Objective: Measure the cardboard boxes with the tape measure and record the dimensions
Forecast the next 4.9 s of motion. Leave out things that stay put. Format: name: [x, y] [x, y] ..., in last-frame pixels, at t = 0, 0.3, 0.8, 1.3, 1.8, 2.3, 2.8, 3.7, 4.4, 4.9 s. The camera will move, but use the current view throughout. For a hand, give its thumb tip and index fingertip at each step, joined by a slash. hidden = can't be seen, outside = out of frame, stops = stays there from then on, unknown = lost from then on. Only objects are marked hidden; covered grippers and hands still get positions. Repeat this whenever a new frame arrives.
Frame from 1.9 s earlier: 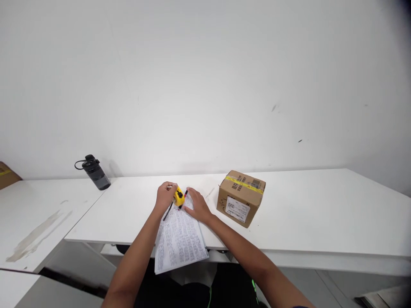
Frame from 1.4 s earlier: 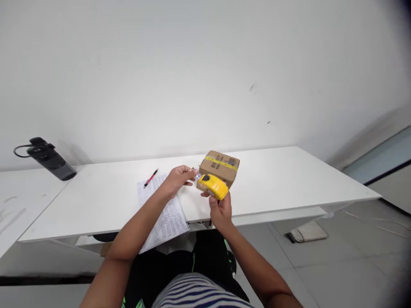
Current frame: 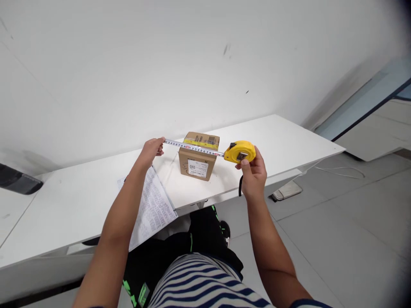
yellow tape measure: [241, 152] [208, 170] [218, 133] [212, 122] [212, 125] [217, 143] [237, 179] [211, 170] [228, 154] [216, 155]
small cardboard box with yellow tape: [198, 156] [198, 156] [198, 156] [198, 156] [200, 155] [190, 162] [190, 159] [182, 172] [178, 170] [178, 170]
left hand: [166, 138]/[163, 146] [182, 160]/[178, 167] [189, 155]/[190, 167] [199, 162]/[197, 175] [195, 152]/[188, 163] [171, 149]/[166, 158] [204, 180]/[195, 169] [165, 165]/[163, 171] [156, 155]/[153, 163] [164, 158]/[160, 167]
right hand: [242, 160]/[251, 145] [209, 181]/[216, 160] [223, 134]/[215, 127] [215, 119]/[214, 114] [216, 124]/[213, 118] [217, 148]/[219, 137] [236, 190]/[239, 176] [212, 174]/[216, 164] [226, 160]/[236, 143] [218, 160]/[225, 147]

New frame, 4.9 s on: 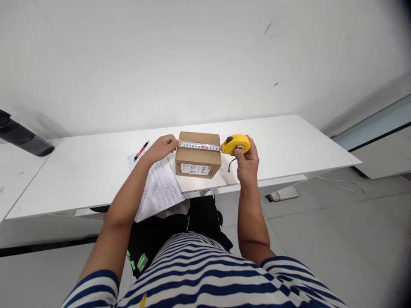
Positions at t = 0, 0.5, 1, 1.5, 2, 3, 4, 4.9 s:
yellow tape measure: [236, 145] [164, 190] [126, 167] [144, 164] [154, 158] [154, 157] [153, 157] [150, 157]
red and black pen: [141, 151] [141, 151] [144, 153] [175, 155] stops
left hand: [181, 139]/[174, 147] [143, 188]/[172, 190] [130, 162]/[123, 161] [153, 164]/[144, 156] [161, 159]/[155, 150] [161, 159]/[154, 149] [161, 158]/[154, 149] [158, 158]/[148, 149]
right hand: [237, 150]/[245, 137] [162, 199]/[164, 185] [151, 152]/[144, 149] [160, 148]/[165, 150] [163, 153]/[170, 159] [163, 155]/[170, 160] [164, 154]/[172, 160] [166, 151]/[167, 155]

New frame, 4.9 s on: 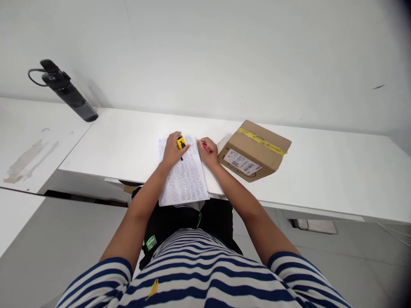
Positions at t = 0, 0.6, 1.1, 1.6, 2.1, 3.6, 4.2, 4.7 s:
yellow tape measure: [180, 143] [234, 164] [278, 183] [292, 185] [347, 165] [249, 170] [235, 161] [269, 164]
red and black pen: [206, 147] [188, 146] stops
left hand: [188, 145]/[180, 133] [240, 162]/[238, 147] [284, 174]/[256, 166] [281, 174]/[261, 169] [242, 93]/[235, 99] [247, 108]/[240, 115] [256, 117]/[246, 126] [261, 121]/[256, 139]
right hand: [199, 140]/[198, 145] [218, 176]/[238, 161] [264, 196]/[277, 177] [287, 199]/[291, 179] [360, 175]/[373, 164] [251, 181]/[265, 175] [231, 167]/[247, 160] [262, 180]/[289, 170]

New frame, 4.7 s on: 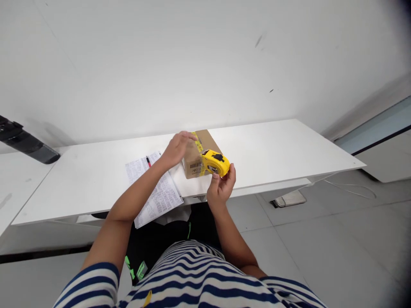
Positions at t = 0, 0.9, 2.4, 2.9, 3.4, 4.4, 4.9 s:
yellow tape measure: [215, 163] [213, 170] [214, 143] [224, 147] [221, 145] [210, 159] [140, 170]
small cardboard box with yellow tape: [200, 152] [202, 144] [190, 155] [192, 151] [187, 156] stops
left hand: [191, 134]/[199, 146] [188, 135]/[187, 138] [199, 133]/[187, 147] [192, 124]/[185, 131] [191, 124]/[182, 133] [184, 128]/[176, 133] [136, 161]/[145, 168]
right hand: [213, 176]/[230, 163] [226, 168]/[230, 160] [212, 151]/[226, 130] [222, 153]/[234, 139] [215, 155]/[236, 134] [205, 169]/[227, 153] [144, 179]/[142, 159]

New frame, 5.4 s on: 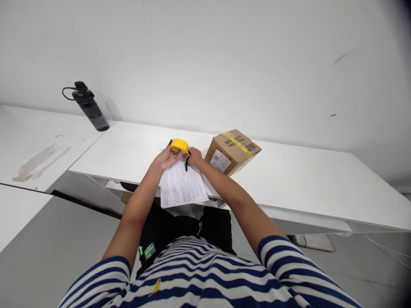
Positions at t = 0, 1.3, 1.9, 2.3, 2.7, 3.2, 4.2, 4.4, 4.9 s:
yellow tape measure: [179, 146] [185, 139] [187, 140] [187, 140] [188, 141] [189, 140] [183, 133] [192, 139] [187, 184]
red and black pen: hidden [205, 152] [203, 152] [202, 153] [204, 151] [204, 151] [192, 145] stops
left hand: [173, 141]/[181, 146] [176, 137]/[184, 139] [178, 137]/[185, 139] [178, 137]/[185, 140] [180, 138]/[187, 140] [181, 139]/[186, 141] [175, 130]/[178, 135] [185, 133]/[186, 140] [181, 172]/[175, 181]
right hand: [185, 154]/[184, 153] [194, 152]/[198, 160] [194, 154]/[198, 162] [194, 154]/[199, 162] [195, 154]/[200, 162] [195, 155]/[201, 162] [196, 153]/[196, 144] [192, 156]/[210, 138] [182, 185]/[177, 167]

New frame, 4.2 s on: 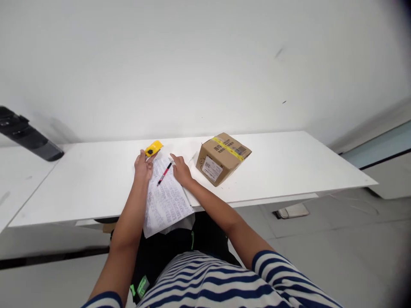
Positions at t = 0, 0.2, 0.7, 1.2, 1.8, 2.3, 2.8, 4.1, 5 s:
yellow tape measure: [153, 149] [163, 155] [167, 210] [220, 211] [299, 215] [249, 165] [252, 174] [262, 134] [270, 188]
small cardboard box with yellow tape: [222, 158] [222, 158] [222, 158] [222, 158] [222, 158] [222, 158] [222, 158] [222, 158] [239, 160]
left hand: [143, 148]/[148, 152] [153, 152]/[157, 157] [156, 200]/[152, 210] [156, 163]/[152, 172] [227, 130]/[218, 133] [226, 134]/[214, 141] [226, 134]/[215, 141] [216, 148]/[209, 160] [238, 169]/[223, 142]
right hand: [173, 166]/[171, 155] [168, 172]/[182, 149] [162, 209]/[153, 191] [222, 225]/[212, 203] [291, 216]/[301, 200] [247, 171]/[253, 161] [246, 175]/[254, 171] [262, 141]/[265, 125] [273, 192]/[260, 179]

